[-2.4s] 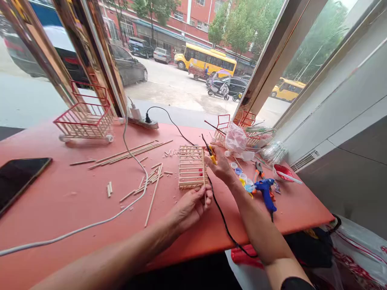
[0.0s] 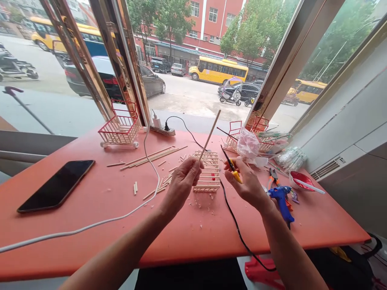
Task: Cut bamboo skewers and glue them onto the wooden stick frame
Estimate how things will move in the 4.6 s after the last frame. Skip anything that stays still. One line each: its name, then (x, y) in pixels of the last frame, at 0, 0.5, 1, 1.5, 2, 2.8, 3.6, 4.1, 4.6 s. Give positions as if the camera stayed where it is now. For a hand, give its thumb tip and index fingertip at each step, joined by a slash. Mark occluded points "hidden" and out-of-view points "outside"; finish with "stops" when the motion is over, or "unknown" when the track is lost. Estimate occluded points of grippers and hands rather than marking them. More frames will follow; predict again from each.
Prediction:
yellow-handled cutting pliers: (233, 168) (225, 188) (225, 190) (224, 194) (230, 197) (236, 219) (254, 216) (245, 209) (243, 209)
bamboo skewer: (209, 138) (226, 157) (232, 166) (234, 174) (240, 176) hidden (237, 185) (237, 195) (235, 194)
left hand: (203, 160)/(202, 172) (211, 173)/(211, 183) (214, 179)/(211, 191) (214, 184)/(212, 195) (217, 185)/(218, 195) (232, 194)/(232, 195) (231, 195)/(231, 197) (237, 203)/(236, 204) (236, 202)/(235, 202)
right hand: (224, 170)/(225, 168) (216, 192)/(220, 191) (216, 194)/(219, 195) (216, 197)/(219, 200) (223, 200)/(231, 206) (239, 218)/(225, 234) (247, 221)/(243, 223) (235, 210)/(234, 212) (233, 209)/(234, 211)

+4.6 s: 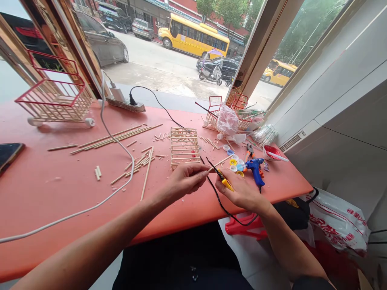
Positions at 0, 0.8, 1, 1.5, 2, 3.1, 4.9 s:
yellow-handled cutting pliers: (223, 179) (220, 183) (224, 181) (223, 180) (224, 181) (227, 146) hidden
bamboo skewer: (215, 166) (207, 180) (207, 177) (205, 174) (204, 176) hidden (137, 165)
bamboo skewer: (147, 174) (147, 174) (147, 174) (147, 174) (147, 174) (142, 175) (138, 154)
left hand: (216, 172)/(216, 173) (216, 180)/(215, 182) (216, 178)/(216, 179) (215, 173)/(213, 176) (213, 172)/(212, 176) (147, 177)/(138, 181) (148, 169)/(150, 171)
right hand: (214, 180)/(215, 182) (213, 187)/(216, 190) (216, 183)/(215, 188) (216, 185)/(214, 185) (214, 185)/(215, 183) (221, 147)/(217, 149) unknown

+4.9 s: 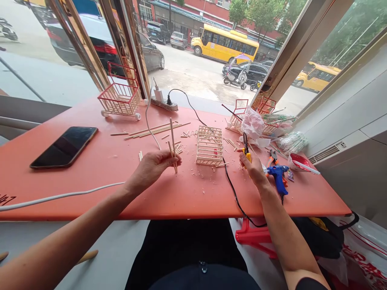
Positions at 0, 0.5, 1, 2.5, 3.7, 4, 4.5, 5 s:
yellow-handled cutting pliers: hidden (247, 152) (244, 153) (242, 161) (246, 177) stops
bamboo skewer: (171, 155) (174, 157) (197, 164) (218, 179) stops
bamboo skewer: (174, 146) (177, 147) (200, 156) (226, 172) (230, 170) (230, 170) stops
left hand: (179, 159)/(180, 162) (180, 160)/(182, 161) (206, 175)/(205, 174) (232, 169)/(226, 178) (230, 176)/(229, 174) stops

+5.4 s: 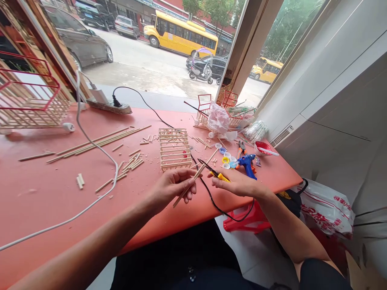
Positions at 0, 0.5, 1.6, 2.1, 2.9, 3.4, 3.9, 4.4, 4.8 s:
yellow-handled cutting pliers: (218, 175) (217, 176) (216, 180) (216, 176) (215, 168) (209, 170) (216, 173) (223, 169) (217, 171)
bamboo skewer: (188, 186) (188, 186) (188, 190) (187, 189) (190, 181) (188, 178) (183, 177) (185, 179) (189, 187)
bamboo skewer: (196, 177) (196, 178) (197, 181) (196, 178) (197, 169) (194, 168) (186, 165) (191, 166) (195, 174)
left hand: (200, 179)/(200, 177) (200, 179)/(201, 177) (203, 183)/(201, 182) (204, 183)/(198, 182) (201, 174)/(198, 176) (193, 173)/(195, 177) (190, 171)/(192, 174) (191, 172)/(194, 173) (199, 181)/(201, 176)
right hand: (209, 180)/(208, 180) (209, 180)/(208, 180) (208, 183)/(218, 188) (208, 178)/(215, 182) (210, 174)/(215, 170) (207, 176)/(209, 165) (214, 181)/(215, 177) (215, 176)/(221, 176) (208, 178)/(219, 179)

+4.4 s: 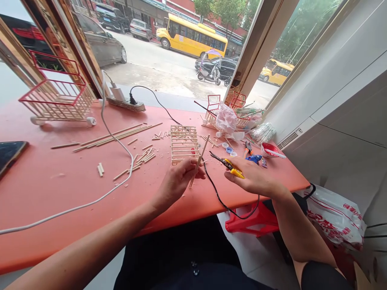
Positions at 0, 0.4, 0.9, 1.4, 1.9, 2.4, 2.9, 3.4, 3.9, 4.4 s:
yellow-handled cutting pliers: (230, 167) (224, 168) (222, 170) (222, 170) (220, 170) (223, 174) (222, 178) (241, 165) (292, 167) (285, 173)
bamboo skewer: (194, 173) (198, 181) (197, 182) (198, 181) (197, 181) (196, 187) (196, 191) (197, 185) (200, 185) (198, 166)
bamboo skewer: (200, 162) (204, 169) (203, 170) (204, 170) (203, 171) (208, 169) (206, 181) (199, 185) stops
left hand: (200, 168)/(203, 169) (208, 175)/(209, 171) (207, 178)/(209, 169) (207, 178)/(209, 170) (206, 177)/(208, 169) (204, 178)/(210, 176) (209, 187)/(213, 181) (209, 178)/(205, 178) (209, 182)/(207, 183) (210, 180)/(201, 187)
right hand: (222, 172)/(227, 173) (215, 174)/(226, 177) (212, 175)/(223, 178) (212, 175)/(221, 177) (211, 175)/(219, 178) (213, 177)/(218, 178) (215, 180)/(220, 185) (234, 166)/(236, 171) (284, 166)/(291, 164) (279, 172)/(289, 173)

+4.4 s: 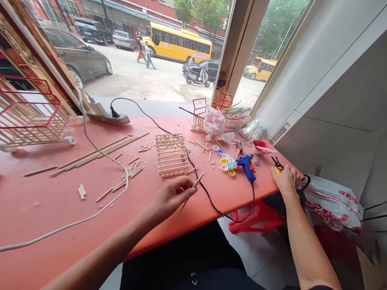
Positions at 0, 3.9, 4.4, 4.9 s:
blue hot glue gun: (246, 164) (204, 138) (204, 138) (207, 133)
bamboo skewer: (191, 193) hidden hidden (131, 138)
right hand: (272, 167)/(283, 167) (194, 138)/(199, 151) (194, 138)/(200, 150) (198, 133)/(202, 145)

